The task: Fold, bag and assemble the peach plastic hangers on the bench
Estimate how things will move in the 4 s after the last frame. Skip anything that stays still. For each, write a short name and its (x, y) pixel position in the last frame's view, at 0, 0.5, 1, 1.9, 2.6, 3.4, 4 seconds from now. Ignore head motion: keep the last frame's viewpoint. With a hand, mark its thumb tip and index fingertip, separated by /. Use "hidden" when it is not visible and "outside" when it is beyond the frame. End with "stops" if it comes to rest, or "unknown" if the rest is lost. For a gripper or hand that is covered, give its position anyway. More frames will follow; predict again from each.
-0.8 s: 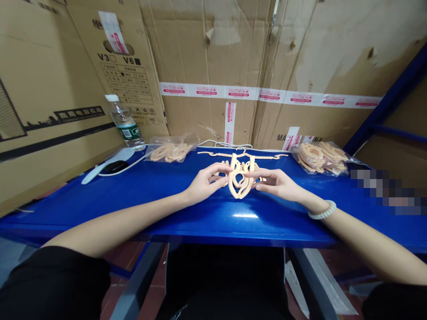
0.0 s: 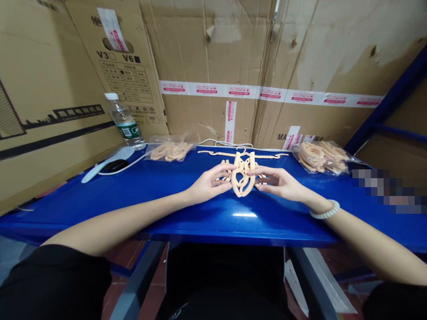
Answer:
peach folding hanger: (244, 177) (245, 178) (274, 167) (274, 178) (270, 178) stops
left hand: (232, 186)/(238, 169) (232, 197)/(242, 167) (229, 187)/(238, 167) (233, 203)/(240, 183) (233, 202)/(238, 183) (214, 181)/(224, 171) (221, 181)/(223, 173)
right hand: (257, 188)/(246, 175) (258, 191)/(245, 175) (273, 164)/(266, 159) (279, 194)/(265, 168) (274, 193)/(263, 167) stops

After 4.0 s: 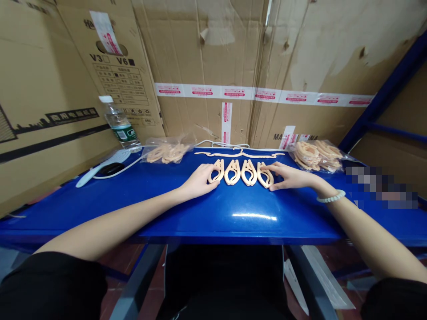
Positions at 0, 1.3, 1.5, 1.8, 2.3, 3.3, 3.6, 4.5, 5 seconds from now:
peach folding hanger: (241, 153) (241, 153) (241, 153) (241, 153) (244, 154) (236, 148) (234, 151) (234, 150) (239, 181)
left hand: (218, 181)/(220, 173) (209, 167)/(210, 163) (209, 166)/(210, 164) (213, 169)/(214, 169) (215, 170)/(215, 172) (212, 160)/(205, 147) (220, 168)/(220, 163) (220, 168)/(218, 163) (224, 174)/(218, 161)
right hand: (268, 189)/(258, 168) (272, 178)/(264, 162) (273, 173)/(264, 161) (274, 164)/(268, 156) (269, 162)/(265, 160) (268, 163)/(266, 161) (267, 166)/(261, 163) (268, 159)/(264, 148) (261, 165)/(266, 158)

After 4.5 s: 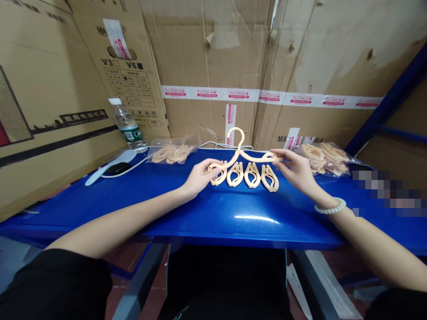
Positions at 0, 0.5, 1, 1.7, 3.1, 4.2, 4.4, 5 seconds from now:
peach folding hanger: (270, 179) (270, 179) (270, 179) (270, 179) (269, 178) (255, 156) stops
peach folding hanger: (219, 175) (219, 175) (219, 175) (219, 175) (221, 170) (216, 155) stops
peach folding hanger: (235, 175) (235, 175) (235, 175) hidden (235, 174) (229, 155) stops
peach folding hanger: (252, 175) (252, 175) (252, 175) (252, 175) (252, 175) (242, 156) stops
peach folding hanger: (238, 152) (243, 183) (238, 180) (237, 183) (283, 180) (267, 157) stops
clear plastic bag: (175, 147) (175, 147) (175, 147) (175, 147) (175, 147) (175, 147) (175, 147) (186, 144)
left hand: (223, 169)/(222, 165) (228, 176)/(222, 163) (230, 178)/(220, 172) (234, 187)/(229, 177) (232, 196)/(236, 179) (234, 167)/(232, 155) (214, 158)/(218, 145) (194, 152)/(198, 152)
right hand: (272, 161)/(268, 150) (265, 167)/(270, 161) (254, 190)/(243, 178) (252, 197)/(242, 184) (272, 187)/(268, 168) (247, 167)/(246, 156) (249, 172)/(247, 158) (253, 173)/(250, 173)

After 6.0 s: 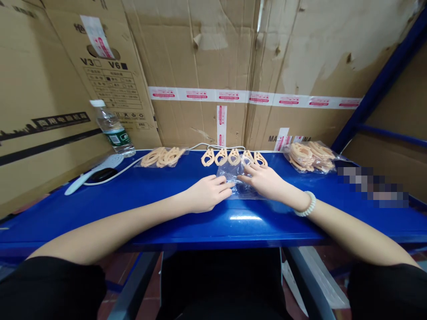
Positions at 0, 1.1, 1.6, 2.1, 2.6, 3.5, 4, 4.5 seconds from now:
peach folding hanger: (248, 159) (248, 159) (248, 159) (248, 159) (248, 159) (248, 159) (247, 159) (261, 166)
peach folding hanger: (260, 160) (260, 160) (261, 160) (266, 169) (266, 158) (247, 178) (244, 181) (244, 181)
clear plastic bag: (239, 182) (236, 195) (241, 191) (241, 193) (241, 190) (237, 194) (242, 194) (239, 197)
left hand: (220, 194)/(227, 194) (231, 204)/(237, 182) (231, 200)/(242, 187) (228, 210)/(239, 207) (229, 207)/(241, 204) (228, 208)/(241, 205) (228, 219)/(238, 206) (220, 230)/(230, 215)
right hand: (250, 179)/(240, 178) (243, 190)/(240, 192) (261, 155)/(257, 154) (276, 172)/(264, 167) (275, 151)/(273, 148) (242, 193)/(245, 196) (255, 160)/(243, 155) (276, 165)/(270, 164)

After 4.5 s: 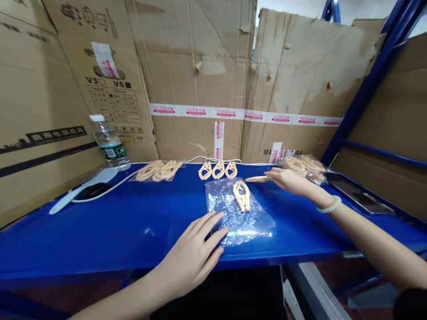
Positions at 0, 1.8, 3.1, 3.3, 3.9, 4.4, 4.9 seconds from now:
peach folding hanger: (258, 179) (215, 196) stops
peach folding hanger: (218, 170) (218, 170) (218, 170) (218, 170) (218, 169) (239, 173) (249, 221)
peach folding hanger: (231, 170) hidden (238, 191) stops
left hand: (220, 247)/(229, 230) (228, 243)/(231, 230) (217, 238)/(227, 210) (218, 239)/(228, 213) (219, 239)/(228, 214) (219, 240)/(228, 215) (218, 240)/(227, 210)

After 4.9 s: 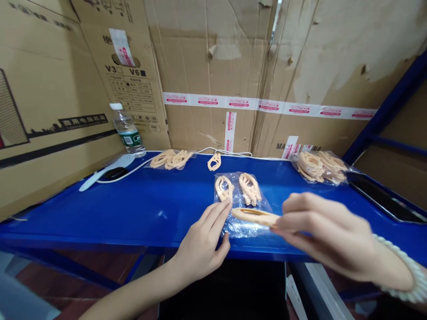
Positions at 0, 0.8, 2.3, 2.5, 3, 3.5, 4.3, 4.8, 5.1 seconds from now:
peach folding hanger: (214, 162) (214, 162) (248, 226) (242, 202) (241, 189) (243, 199) (244, 216) (244, 219) (253, 233)
peach folding hanger: (257, 217) (223, 186) (222, 189) (222, 189) (222, 189) (223, 200) (221, 217) (222, 220) (229, 236)
peach folding hanger: (250, 188) (250, 188) (250, 188) (250, 188) (250, 188) (253, 199) (255, 216) (256, 218) (266, 233)
clear plastic bag: (244, 204) (239, 195) (241, 206) (237, 205) (243, 209) (240, 206) (238, 220) (238, 222) (247, 239)
left hand: (224, 231)/(235, 203) (224, 231)/(234, 202) (225, 227)/(234, 202) (224, 227)/(234, 202) (208, 221)/(222, 217) (214, 226)/(222, 227) (209, 232)/(214, 230) (212, 247)/(216, 243) (215, 258)/(220, 262)
right hand: (281, 226)/(277, 233) (233, 215)/(227, 209) (273, 253)/(258, 252) (242, 222)/(243, 224) (286, 205)/(272, 201) (278, 223)/(277, 228) (271, 238)/(264, 231) (271, 252)/(261, 241) (296, 258)/(284, 261)

